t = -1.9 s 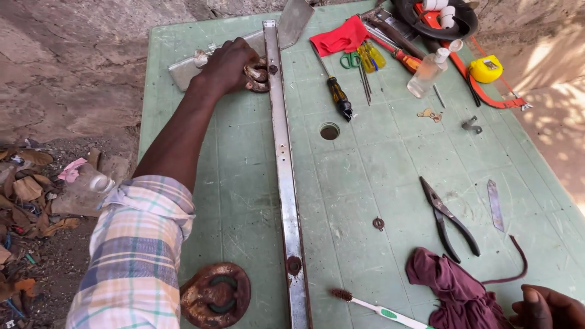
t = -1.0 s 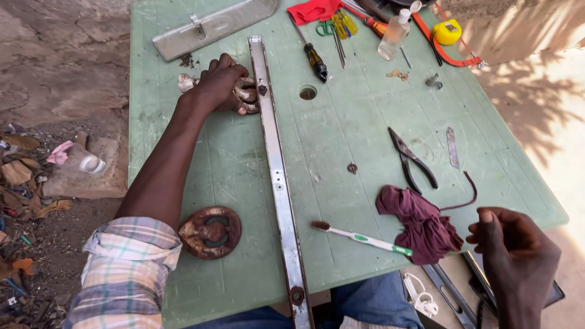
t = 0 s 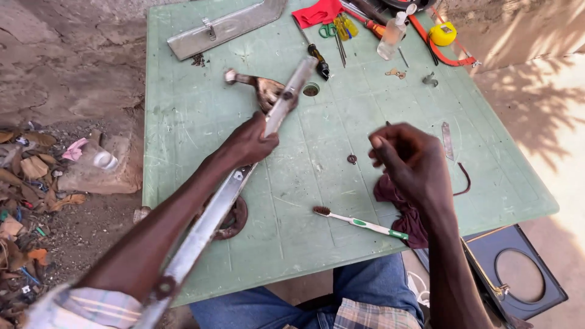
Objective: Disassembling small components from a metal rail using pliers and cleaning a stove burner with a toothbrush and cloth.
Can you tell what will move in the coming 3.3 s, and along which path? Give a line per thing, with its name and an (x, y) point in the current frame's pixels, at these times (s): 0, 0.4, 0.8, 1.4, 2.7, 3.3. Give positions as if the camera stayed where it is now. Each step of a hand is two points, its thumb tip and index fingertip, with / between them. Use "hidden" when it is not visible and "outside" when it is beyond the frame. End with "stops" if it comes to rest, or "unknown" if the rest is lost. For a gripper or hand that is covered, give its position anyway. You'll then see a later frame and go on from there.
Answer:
long silver metal rail: (235, 181) (142, 122) (209, 51) (260, 87) (265, 111) (270, 118)
rusty stove burner with perforated head: (265, 90) (319, 117) (325, 103) (311, 152) (310, 180) (299, 183)
black needle-nose pliers: (405, 152) (405, 152) (405, 152) (405, 152) (405, 152) (412, 119)
left hand: (277, 139)/(264, 137) (261, 152)/(276, 133) (246, 102)/(265, 94) (256, 109)/(277, 110) (266, 144)/(275, 137) (256, 147)/(271, 147)
right hand: (372, 140)/(370, 141) (344, 149)/(336, 115) (332, 153)/(338, 153) (290, 189)/(299, 196) (405, 157)/(407, 155) (419, 138)/(401, 131)

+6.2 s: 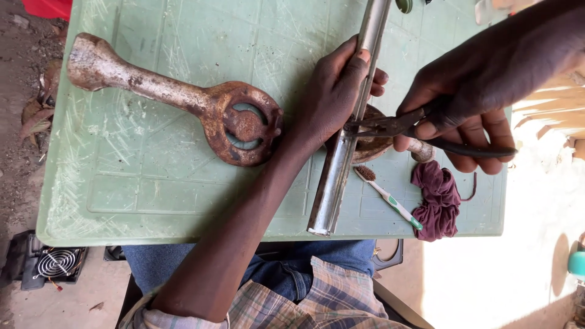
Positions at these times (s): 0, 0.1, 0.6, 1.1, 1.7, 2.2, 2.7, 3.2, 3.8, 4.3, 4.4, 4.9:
long silver metal rail: (366, 50) (365, 51) (365, 52) (368, 47) (370, 46) (381, 25) outside outside outside (545, 162) (515, 160) (481, 154)
rusty stove burner with perforated head: (379, 137) (377, 139) (378, 137) (381, 137) (381, 138) (387, 135) (394, 134) (421, 140) (452, 190) (426, 203) (408, 194) (388, 168)
black needle-nose pliers: hidden hidden (403, 124) (398, 130) (390, 129) (409, 137) (523, 182) (501, 130) (541, 217) (451, 254) (432, 251) (422, 238)
left hand: (365, 51)/(374, 70) (363, 54)/(371, 71) (363, 51)/(372, 68) (363, 50)/(372, 68) (365, 50)/(373, 69) (375, 50)/(381, 66) (381, 54)/(389, 62) (401, 174)/(328, 115) (383, 185)/(376, 134) (411, 162)/(423, 138) (396, 152)/(394, 132) (341, 112)/(390, 103)

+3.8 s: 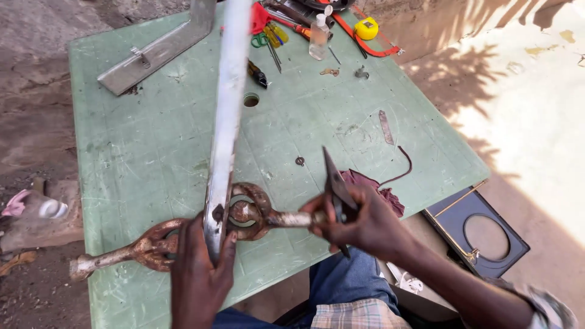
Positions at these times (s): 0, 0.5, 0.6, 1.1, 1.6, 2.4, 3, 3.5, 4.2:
long silver metal rail: (231, 82) (355, 141) (345, 150) (318, 164) (308, 157) (295, 149) (252, 172) (255, 176) (262, 174)
rusty stove burner with perforated head: (263, 216) (281, 226) (273, 227) (253, 219) (258, 216) (250, 210) (247, 211) (247, 215) (244, 217)
black needle-nose pliers: (336, 192) (340, 248) (328, 254) (300, 250) (341, 189) (284, 170) (284, 175) (292, 178) (306, 172)
left hand: (231, 238)/(209, 214) (246, 211)/(254, 190) (242, 209)/(244, 196) (214, 204)/(234, 182) (219, 199)/(228, 170) (224, 197)/(226, 173) (229, 195)/(226, 174) (222, 199)/(230, 176) (227, 196)/(232, 176)
right hand: (313, 232)/(328, 230) (302, 272)/(319, 272) (289, 272)/(307, 271) (269, 269)/(286, 272) (345, 208)/(343, 221) (308, 161)/(303, 164) (305, 162)/(285, 160) (317, 168)/(299, 166) (318, 178)/(321, 179)

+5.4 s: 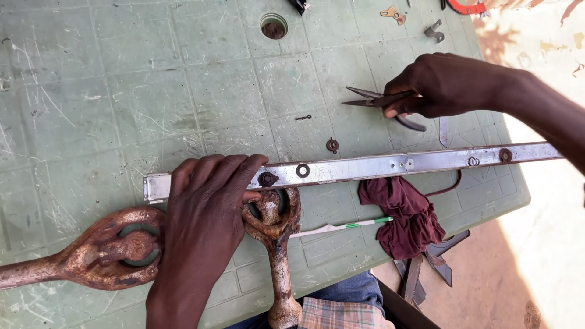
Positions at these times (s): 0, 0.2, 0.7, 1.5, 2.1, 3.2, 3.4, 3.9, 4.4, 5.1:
long silver metal rail: (398, 164) (397, 160) (387, 163) (382, 167) (397, 152) (309, 79) (303, 75) (306, 61) stops
rusty stove burner with perforated head: (275, 233) (276, 228) (273, 231) (276, 228) (278, 229) (281, 231) (281, 231) (281, 231) (281, 231) (264, 210)
small dark metal washer: (303, 170) (303, 170) (302, 174) (337, 129) (343, 131) stops
left hand: (241, 193)/(262, 159) (231, 195)/(264, 158) (232, 196)/(262, 160) (226, 196)/(262, 162) (222, 197)/(259, 160) (149, 137)/(164, 105) (152, 125)/(168, 95) (136, 108)/(150, 57) (265, 306)/(266, 272) (257, 282)/(265, 276)
right hand: (392, 114)/(390, 115) (382, 114)/(380, 106) (314, 170)/(286, 169) (341, 130)/(339, 131) (378, 182)/(358, 145) (507, 185)/(508, 175) (502, 184)/(504, 179) (497, 181)/(493, 175) (510, 182)/(506, 174) (385, 254)/(381, 234)

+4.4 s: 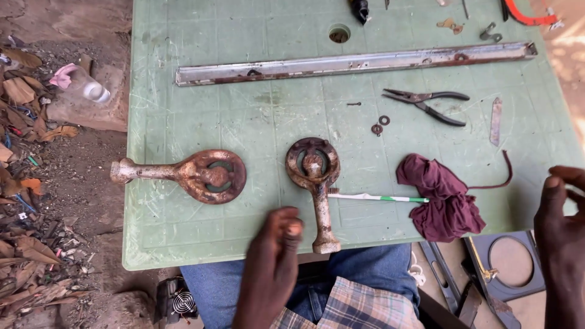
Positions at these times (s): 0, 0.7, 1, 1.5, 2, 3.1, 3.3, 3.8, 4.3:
rusty stove burner with perforated head: (316, 183) (306, 160) (315, 173) (315, 180) (317, 179) (317, 185) (316, 184) (317, 179) (317, 179)
green and white toothbrush: (377, 197) (368, 194) (366, 205) (407, 193) (363, 113) (329, 110) (329, 110) (329, 110) (325, 107)
maroon cloth: (440, 196) (440, 196) (440, 196) (440, 196) (440, 196) (452, 182) (429, 184) (410, 186) (397, 168)
left hand: (295, 222)/(300, 213) (292, 212)/(299, 204) (275, 221)/(292, 189) (292, 217)/(283, 180) (289, 209)/(271, 177) (283, 209)/(270, 190) (280, 203)/(267, 184) (268, 187)/(264, 184) (268, 186)/(266, 186)
right hand: (556, 179)/(554, 173) (402, 206)/(400, 190) (379, 213)/(372, 199) (425, 201)/(415, 187) (375, 122)/(374, 110) (479, 165)/(481, 164) (439, 161)/(448, 143) (428, 175)/(423, 171) (340, 119)/(343, 111)

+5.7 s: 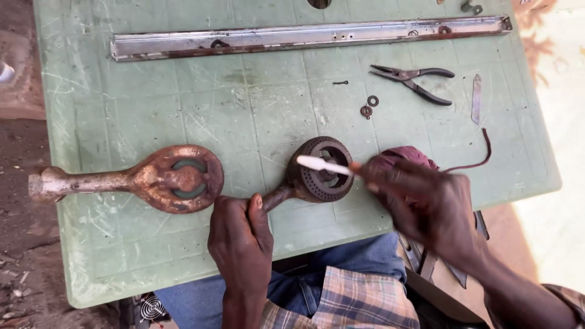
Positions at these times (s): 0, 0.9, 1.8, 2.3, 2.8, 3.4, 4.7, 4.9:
rusty stove burner with perforated head: (309, 177) (309, 173) (308, 175) (277, 194) (289, 186) (306, 180) (332, 190) (312, 177)
green and white toothbrush: (347, 170) (372, 195) (338, 105) stops
maroon cloth: (405, 163) (405, 163) (422, 184) (310, 207) (300, 226) (380, 203) (314, 223) (382, 248)
left hand: (255, 200)/(252, 216) (252, 199)/(249, 217) (262, 195)/(254, 213) (249, 204)/(245, 221) (239, 202)/(240, 221) (278, 206)/(236, 206) (291, 183)/(274, 209) (258, 181)/(249, 198)
right hand: (380, 183)/(355, 165) (426, 222)/(380, 189) (395, 184)/(390, 174) (267, 145)/(274, 152) (298, 195)/(299, 203) (403, 175)/(403, 166) (316, 237)/(321, 222) (397, 214)/(386, 205)

